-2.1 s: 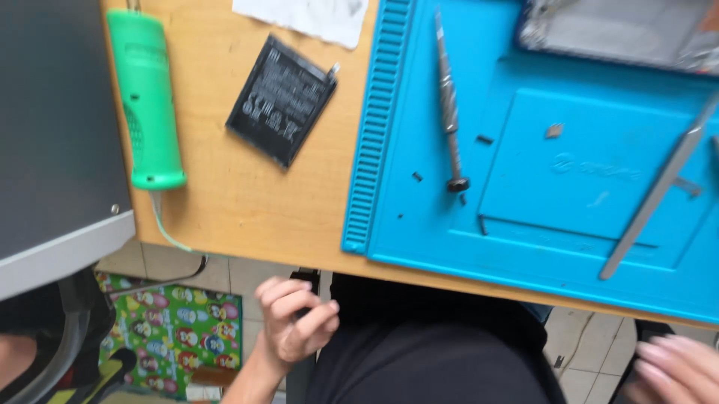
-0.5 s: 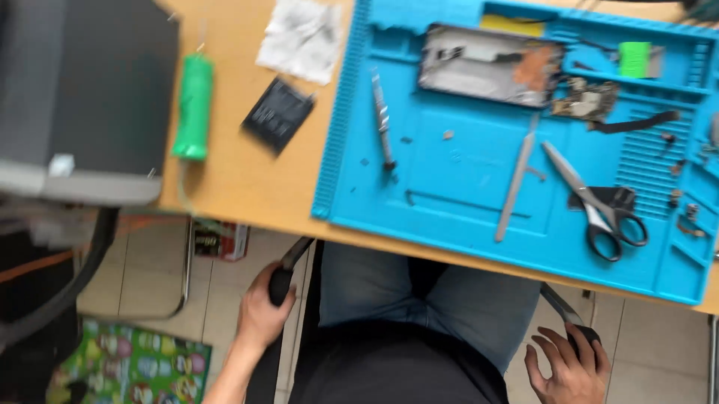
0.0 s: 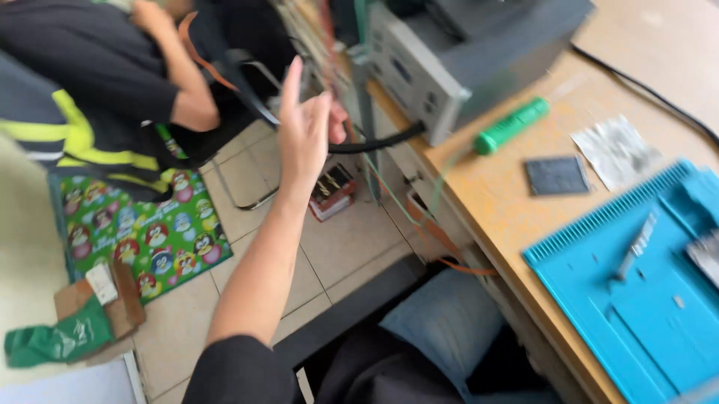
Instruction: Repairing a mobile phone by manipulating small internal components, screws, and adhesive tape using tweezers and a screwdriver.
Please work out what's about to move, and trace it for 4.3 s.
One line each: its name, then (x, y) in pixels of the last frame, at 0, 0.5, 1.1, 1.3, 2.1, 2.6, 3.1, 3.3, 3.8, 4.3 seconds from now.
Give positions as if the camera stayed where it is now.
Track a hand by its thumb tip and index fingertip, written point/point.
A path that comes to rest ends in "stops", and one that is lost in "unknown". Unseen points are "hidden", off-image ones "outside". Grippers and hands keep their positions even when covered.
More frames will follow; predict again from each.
silver precision screwdriver: (638, 245) (638, 245) (638, 245) (636, 231) (602, 203) stops
metal tweezers: (706, 386) (706, 386) (706, 386) (706, 386) (706, 386) (706, 386) (706, 386) (706, 386) (710, 378) (681, 379)
short black adhesive scrap: (618, 289) (618, 289) (618, 289) (618, 289) (618, 289) (614, 263) (610, 240) (604, 236) stops
left hand: (334, 101)/(311, 73) (388, 154)/(385, 146) (606, 296)/(639, 272) (630, 265)/(627, 262) (608, 255)/(627, 249) (613, 281)/(623, 282) (625, 260)/(633, 263) (622, 303)/(629, 302) (611, 288)/(619, 296) (628, 271)/(655, 279)

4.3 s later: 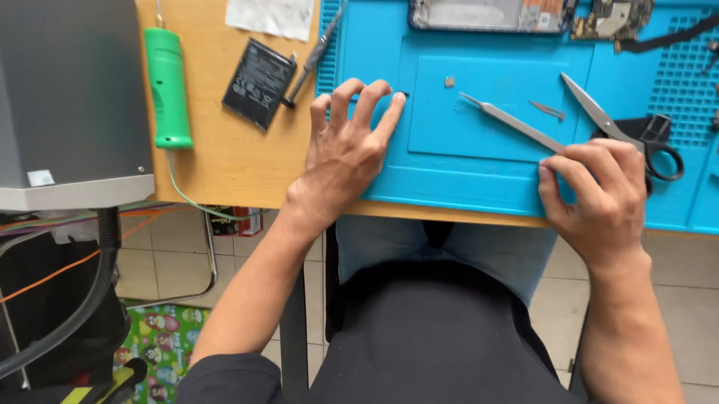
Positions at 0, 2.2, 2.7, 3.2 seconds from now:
left hand: (375, 122)/(399, 101) (256, 266)/(255, 279) (399, 95)/(379, 64) (347, 86)/(343, 85)

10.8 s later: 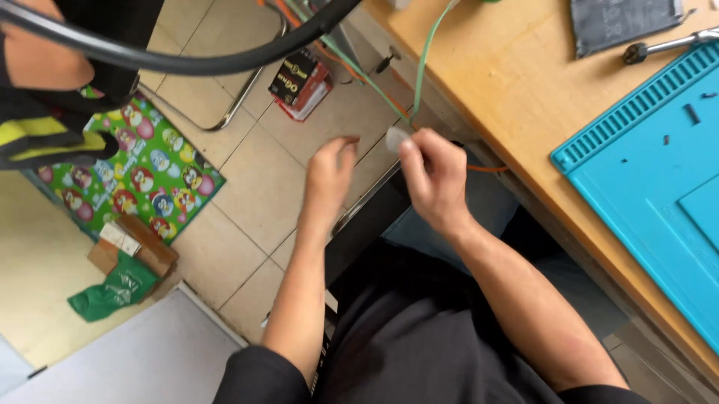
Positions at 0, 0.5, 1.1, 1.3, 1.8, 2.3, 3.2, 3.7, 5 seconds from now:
translucent gray pry pick: (397, 140) (387, 163) (393, 157) (379, 166) (401, 158) (409, 160) (436, 172) (547, 221) (706, 237)
left hand: (353, 145)/(363, 139) (386, 155)/(391, 169) (386, 148)/(386, 163) (352, 133)/(356, 144) (394, 159)/(395, 163) (400, 154)/(396, 166) (334, 130)/(331, 143) (568, 213)/(574, 214) (687, 200)/(686, 196)
right hand: (402, 136)/(401, 153) (409, 159)/(403, 143) (398, 160)/(395, 170) (389, 164)/(387, 176) (408, 159)/(410, 165) (418, 157)/(424, 165) (449, 158)/(440, 177) (578, 231)/(542, 227) outside

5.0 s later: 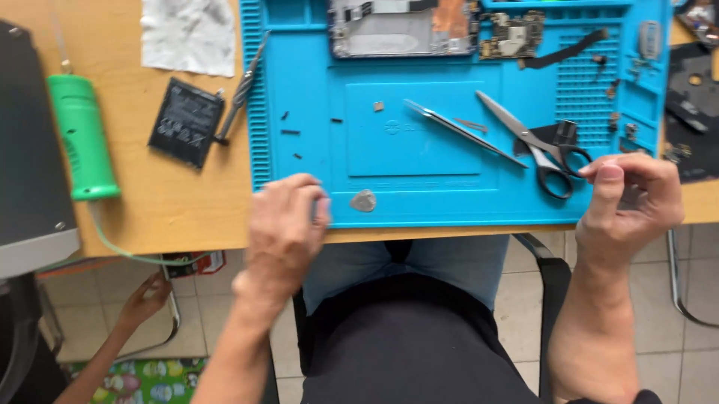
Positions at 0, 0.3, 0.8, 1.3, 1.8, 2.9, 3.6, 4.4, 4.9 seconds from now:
small metal blade: (472, 125) (472, 125) (472, 125) (472, 125) (466, 124) (358, 200) stops
left hand: (324, 196)/(320, 195) (355, 202)/(352, 202) (349, 201)/(352, 195) (338, 212)/(346, 202) (344, 208)/(342, 193) (327, 214)/(327, 211) (328, 192)/(336, 197) (327, 191)/(337, 195) (328, 184)/(341, 189)
right hand: (608, 161)/(610, 169) (573, 163)/(576, 172) (557, 158)/(556, 164) (491, 122)/(494, 110) (485, 127)/(493, 119) (369, 193)/(371, 200) stops

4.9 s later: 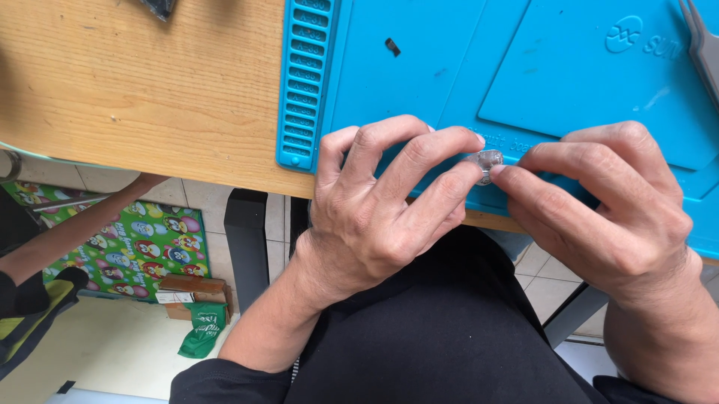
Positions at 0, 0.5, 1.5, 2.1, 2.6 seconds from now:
left hand: (458, 148)/(476, 161) (451, 152)/(471, 161) (441, 156)/(464, 166) (446, 147)/(461, 166) (433, 154)/(478, 156)

